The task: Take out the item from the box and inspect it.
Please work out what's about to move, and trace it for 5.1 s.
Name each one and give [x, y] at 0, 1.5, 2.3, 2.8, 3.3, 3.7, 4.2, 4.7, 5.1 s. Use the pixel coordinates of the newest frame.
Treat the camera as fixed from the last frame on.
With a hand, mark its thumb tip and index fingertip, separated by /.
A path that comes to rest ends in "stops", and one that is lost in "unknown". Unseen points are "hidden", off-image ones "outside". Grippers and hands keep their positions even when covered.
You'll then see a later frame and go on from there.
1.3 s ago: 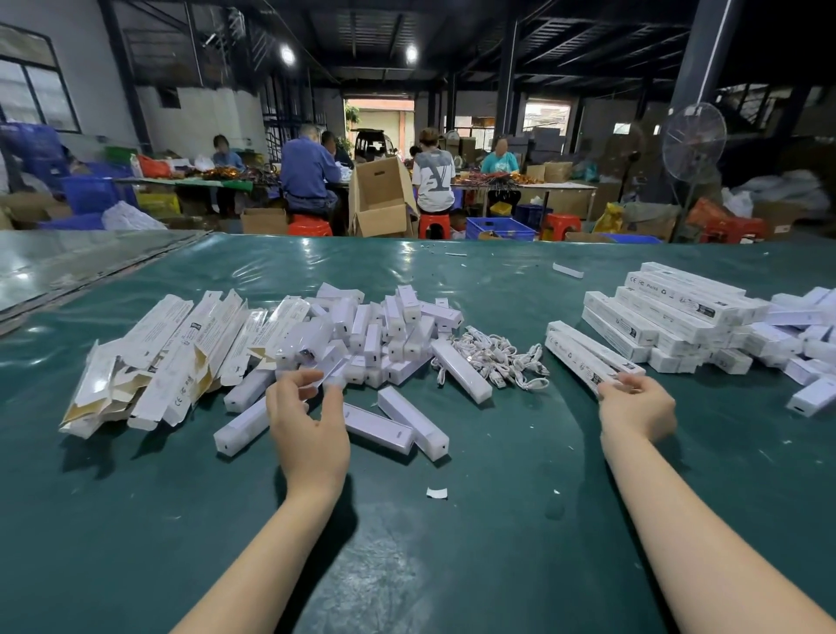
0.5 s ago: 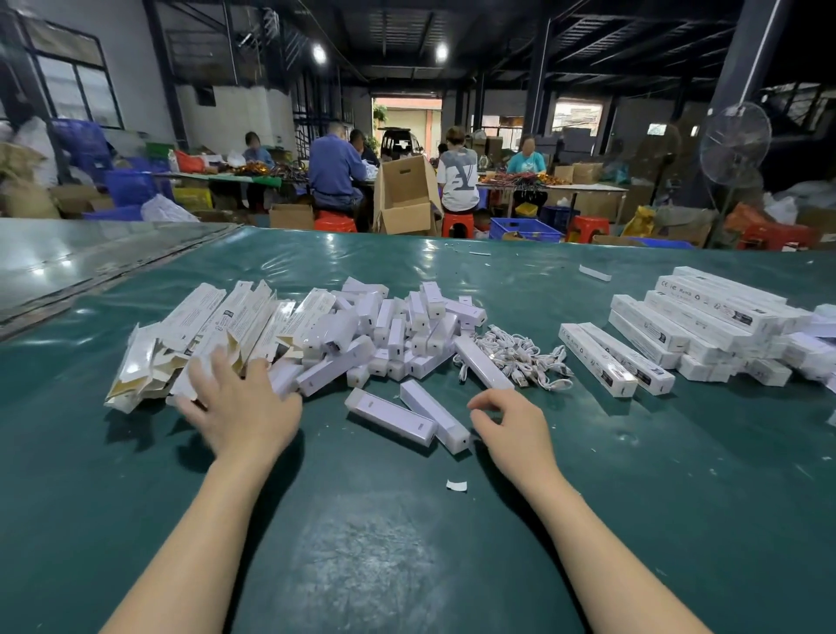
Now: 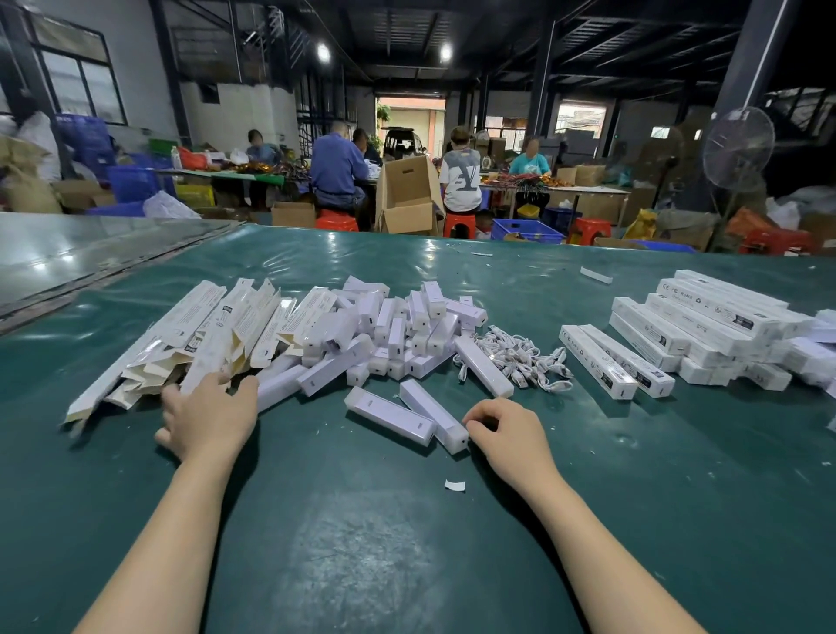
white printed carton: [217, 340] [520, 385] [528, 385] [537, 383] [540, 395] [527, 388] stops
left hand: [246, 378]/[224, 378] [437, 394]/[436, 382] [429, 403]/[419, 388] [446, 394]/[431, 389] [459, 426]/[437, 411] [457, 425]/[439, 429] [426, 374]/[426, 388] [400, 373]/[407, 369] [426, 385]/[423, 344]
right hand: [473, 425]/[458, 429] [507, 359]/[488, 368] [504, 352]/[491, 371] [501, 350]/[494, 371] [523, 358]/[513, 381] [507, 353]/[485, 374] [495, 363]/[489, 373] [474, 370]/[462, 364] [482, 366]/[466, 350]

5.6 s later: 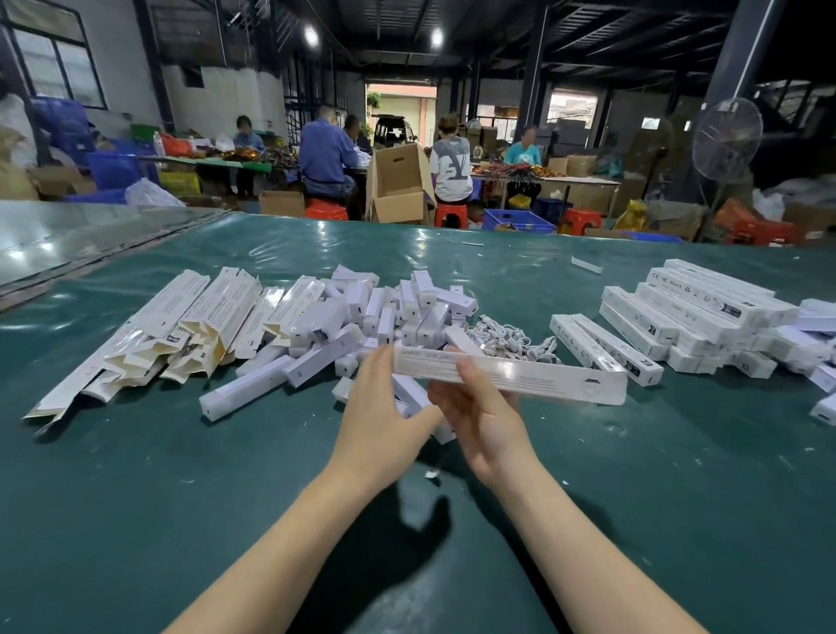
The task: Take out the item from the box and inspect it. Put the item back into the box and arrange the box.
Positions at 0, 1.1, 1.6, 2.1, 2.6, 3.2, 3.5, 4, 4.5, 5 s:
white printed carton: [507, 375] [378, 403] [365, 412] [365, 413] [402, 417] [382, 454] [383, 434] [384, 434] [388, 417] [380, 415]
white sensor light bar: [421, 404] [523, 362] [503, 332] [495, 361] [502, 365] hidden hidden hidden hidden hidden
coiled white cable: hidden hidden hidden hidden hidden [538, 369] [532, 388] [519, 411] [480, 375] [481, 382]
left hand: [429, 403]/[426, 340] [410, 414]/[400, 405] [392, 417]/[395, 422] [399, 415]/[391, 418] [418, 422]/[423, 420] [413, 460]/[395, 435] [406, 436]/[405, 414] [415, 439]/[426, 403] [418, 424]/[426, 382] [411, 419]/[424, 376]
right hand: [449, 360]/[440, 349] [482, 380]/[487, 369] [502, 354]/[509, 351] [498, 366]/[504, 362] [469, 370]/[492, 353] [526, 385]/[538, 357] [532, 389]/[528, 400] [509, 414]/[496, 404] [465, 374]/[480, 367] [454, 399]/[463, 382]

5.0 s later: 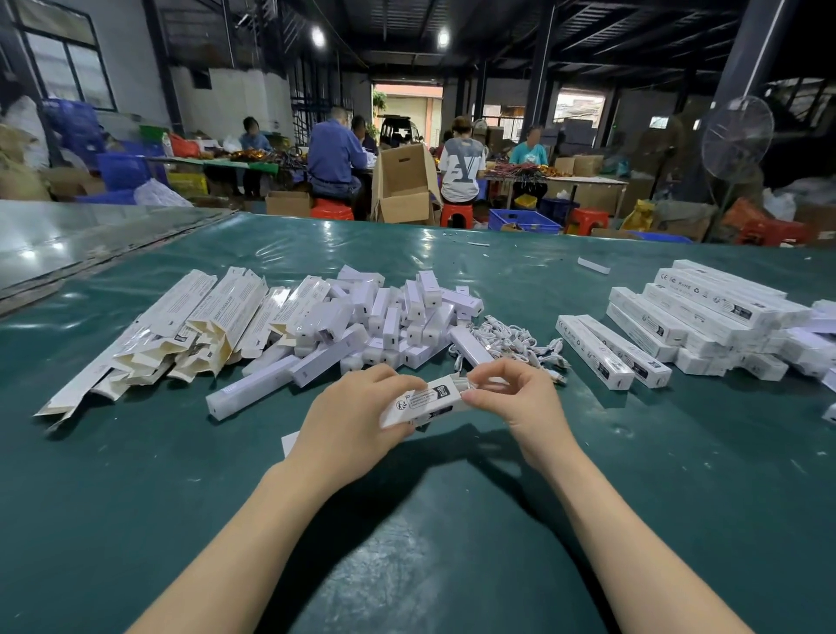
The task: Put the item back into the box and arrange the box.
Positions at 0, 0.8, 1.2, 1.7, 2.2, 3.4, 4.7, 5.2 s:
white printed carton: [384, 416] [379, 419] [375, 410] [377, 407] [382, 405] [360, 394] [607, 343] [607, 343]
left hand: [416, 420]/[428, 377] [411, 433]/[426, 401] [412, 418]/[420, 382] [414, 420]/[416, 387] [414, 427]/[421, 388] [400, 406]/[418, 361] [391, 390]/[403, 370] [274, 375]/[264, 341]
right hand: [459, 400]/[468, 383] [455, 400]/[463, 394] [456, 386]/[446, 369] [456, 380]/[449, 376] [456, 369]/[456, 365] [416, 404]/[414, 369] [580, 380]/[589, 358] [513, 395]/[498, 387]

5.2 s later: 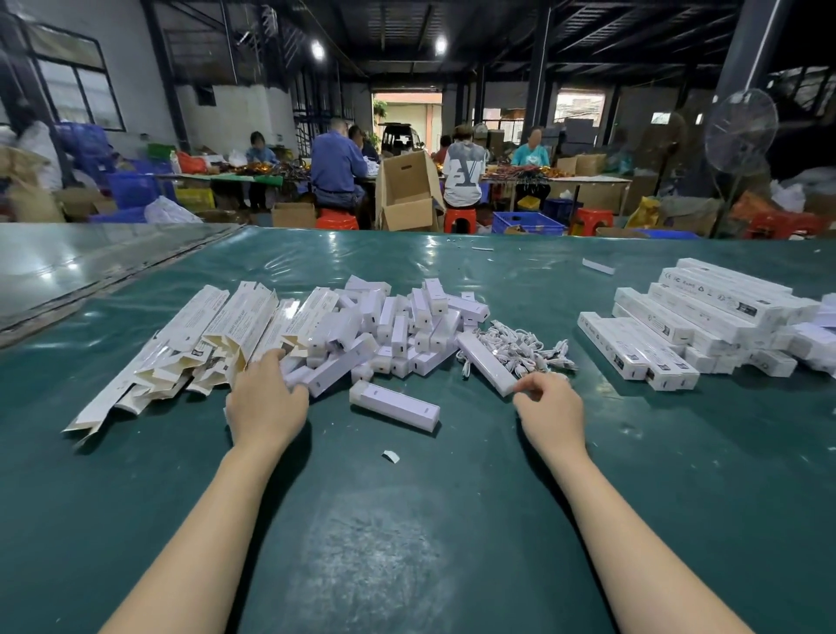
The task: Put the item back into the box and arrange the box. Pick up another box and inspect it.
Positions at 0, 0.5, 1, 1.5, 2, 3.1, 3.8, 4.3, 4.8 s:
white printed carton: [243, 319] [243, 319] [261, 324] [474, 353] [506, 383] stops
left hand: [288, 386]/[277, 353] [289, 370]/[283, 378] [275, 332]/[277, 320] [411, 411]/[423, 404] [433, 419]/[423, 386] [431, 405]/[436, 399] [405, 376]/[413, 369] [417, 377]/[414, 379] [400, 364]/[406, 348]
right hand: [521, 398]/[505, 391] [509, 403]/[498, 401] [507, 399]/[495, 395] [511, 359]/[467, 338] [495, 370]/[490, 366] [495, 367]/[490, 367] [486, 388]/[469, 361] [486, 403]/[476, 362] [469, 390]/[469, 358]

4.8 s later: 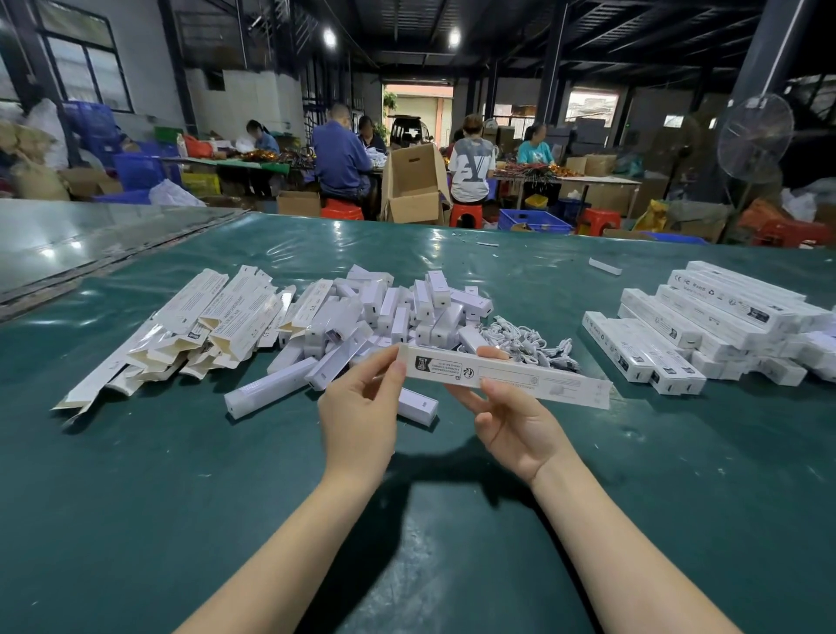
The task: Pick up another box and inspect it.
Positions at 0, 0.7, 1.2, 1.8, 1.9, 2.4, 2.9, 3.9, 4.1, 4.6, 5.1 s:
white printed carton: [506, 376] [523, 374] [398, 318] [392, 412] [396, 426] [406, 429] [384, 419] [358, 427] [361, 433] [355, 439] [349, 440]
white sensor light bar: [398, 401] [398, 401] [398, 401] [518, 352] [542, 360] [517, 357] hidden hidden hidden hidden hidden
coiled white cable: hidden hidden hidden hidden hidden hidden hidden [517, 408] [511, 410] [496, 415] [458, 408]
left hand: [400, 355]/[408, 339] [450, 421]/[440, 335] [390, 372]/[360, 295] [420, 423]/[401, 410] [421, 438]/[405, 425] [427, 443]/[398, 428] [421, 411]/[404, 411] [378, 399]/[393, 390] [404, 405]/[420, 382] [405, 419]/[443, 389] [411, 423]/[443, 406]
right hand: [470, 384]/[472, 352] [482, 372]/[493, 342] [402, 416]/[403, 375] [492, 377]/[512, 353] [506, 365]/[533, 344] [479, 374]/[538, 330] [453, 362]/[444, 364] [528, 400]/[502, 391] [518, 402]/[498, 398] [488, 415]/[489, 414] [453, 419]/[456, 411]

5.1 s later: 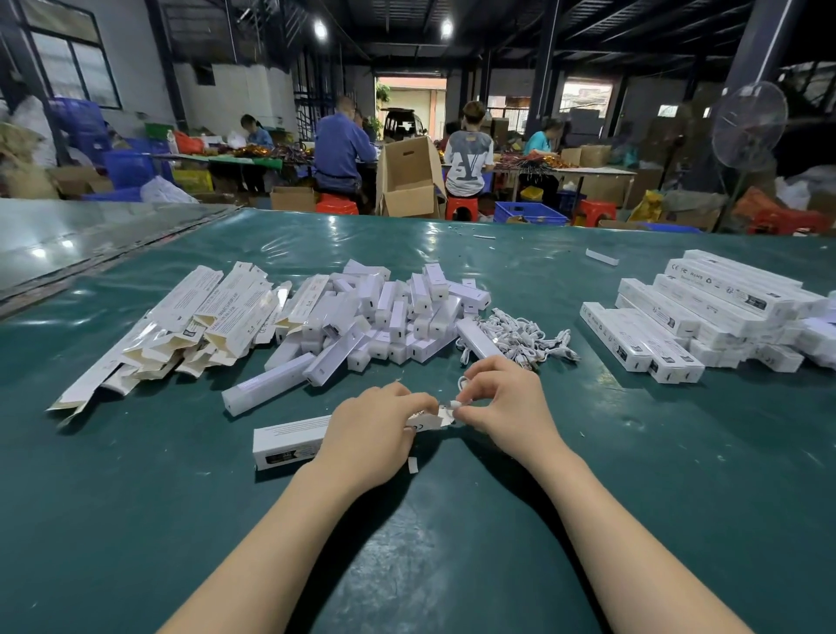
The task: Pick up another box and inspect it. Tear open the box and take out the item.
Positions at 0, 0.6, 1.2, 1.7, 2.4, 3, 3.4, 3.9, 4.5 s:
white printed carton: [349, 434] [349, 434] [351, 432] [349, 430] [347, 434] [344, 431] [341, 431] [334, 434] [332, 432]
coiled white cable: [457, 400] [445, 413] [448, 415] [450, 416] [445, 421] [440, 416] hidden hidden hidden
left hand: [411, 416]/[443, 399] [409, 420]/[432, 387] [415, 426]/[445, 430] [418, 428]/[422, 386] [414, 417]/[440, 390] [422, 418]/[425, 370] [420, 418]/[421, 372] [428, 416]/[421, 378] [412, 427]/[421, 398]
right hand: [453, 411]/[456, 403] [447, 418]/[442, 407] [435, 410]/[446, 395] [446, 434]/[439, 416] [440, 433]/[443, 418] [434, 431]/[439, 416] [434, 419]/[440, 411] [427, 432]/[427, 409] [421, 418]/[418, 420]

